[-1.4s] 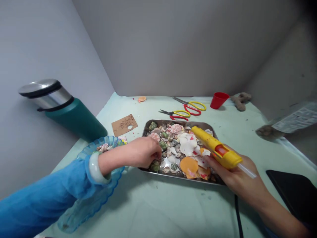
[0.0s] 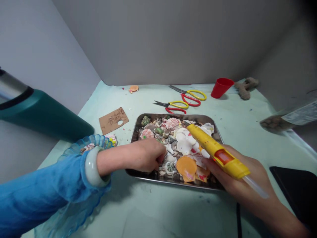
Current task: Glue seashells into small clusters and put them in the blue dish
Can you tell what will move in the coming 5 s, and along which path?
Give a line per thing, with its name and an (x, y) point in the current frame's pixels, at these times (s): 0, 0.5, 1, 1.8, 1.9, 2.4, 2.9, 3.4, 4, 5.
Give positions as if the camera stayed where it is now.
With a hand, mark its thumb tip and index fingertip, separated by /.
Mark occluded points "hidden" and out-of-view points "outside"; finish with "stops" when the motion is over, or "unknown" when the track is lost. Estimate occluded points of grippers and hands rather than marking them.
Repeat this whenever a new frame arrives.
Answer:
yellow hot glue gun: (218, 153) (214, 151) (215, 150) (211, 147) (211, 148) (219, 154) (217, 143) (219, 148) (219, 142) (211, 150)
left hand: (155, 168)/(158, 166) (166, 164)/(173, 169) (159, 155)/(165, 161) (148, 153)/(148, 158) (151, 154)/(154, 158) (162, 167)/(160, 171) (158, 166)/(159, 168) (180, 160)/(176, 159) (194, 185)/(189, 177) (177, 105)/(172, 109)

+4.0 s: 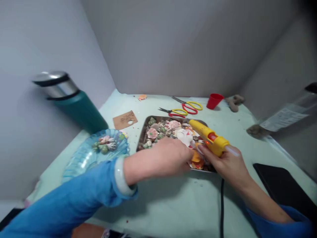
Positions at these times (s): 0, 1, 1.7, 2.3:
yellow hot glue gun: (210, 137) (204, 144) (214, 131) (216, 134)
left hand: (190, 167)/(186, 163) (179, 107)/(176, 110) (185, 124)/(184, 123) (176, 128)/(177, 127)

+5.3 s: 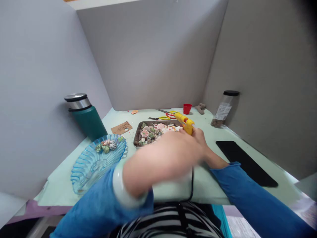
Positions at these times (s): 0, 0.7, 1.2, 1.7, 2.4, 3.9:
yellow hot glue gun: (185, 122) (177, 129) (175, 131) (172, 134) (169, 140) (169, 140)
left hand: (184, 151)/(190, 146) (156, 129)/(156, 130) (154, 131)/(154, 131) (151, 127)/(153, 128) (162, 127)/(162, 126) (162, 122)/(165, 122)
right hand: (179, 129)/(180, 128) (175, 134)/(176, 133) (174, 136)/(175, 134) (170, 139)/(172, 134) (166, 127)/(164, 130) (164, 127)/(163, 131)

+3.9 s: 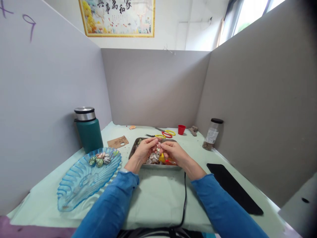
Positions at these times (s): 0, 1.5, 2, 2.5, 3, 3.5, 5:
yellow hot glue gun: (164, 157) (164, 157) (164, 157) (164, 157) (165, 156) (182, 134) (172, 141)
left hand: (158, 140)/(161, 140) (161, 140)/(161, 142) (161, 141)/(159, 141) (163, 148)/(164, 146) (154, 146)/(155, 148) (158, 149)/(161, 149) (157, 143)/(157, 142)
right hand: (160, 144)/(159, 148) (158, 145)/(159, 149) (160, 145)/(161, 148) (164, 142)/(163, 144) (170, 159)/(170, 154) (181, 135)/(180, 139) (167, 147)/(166, 147)

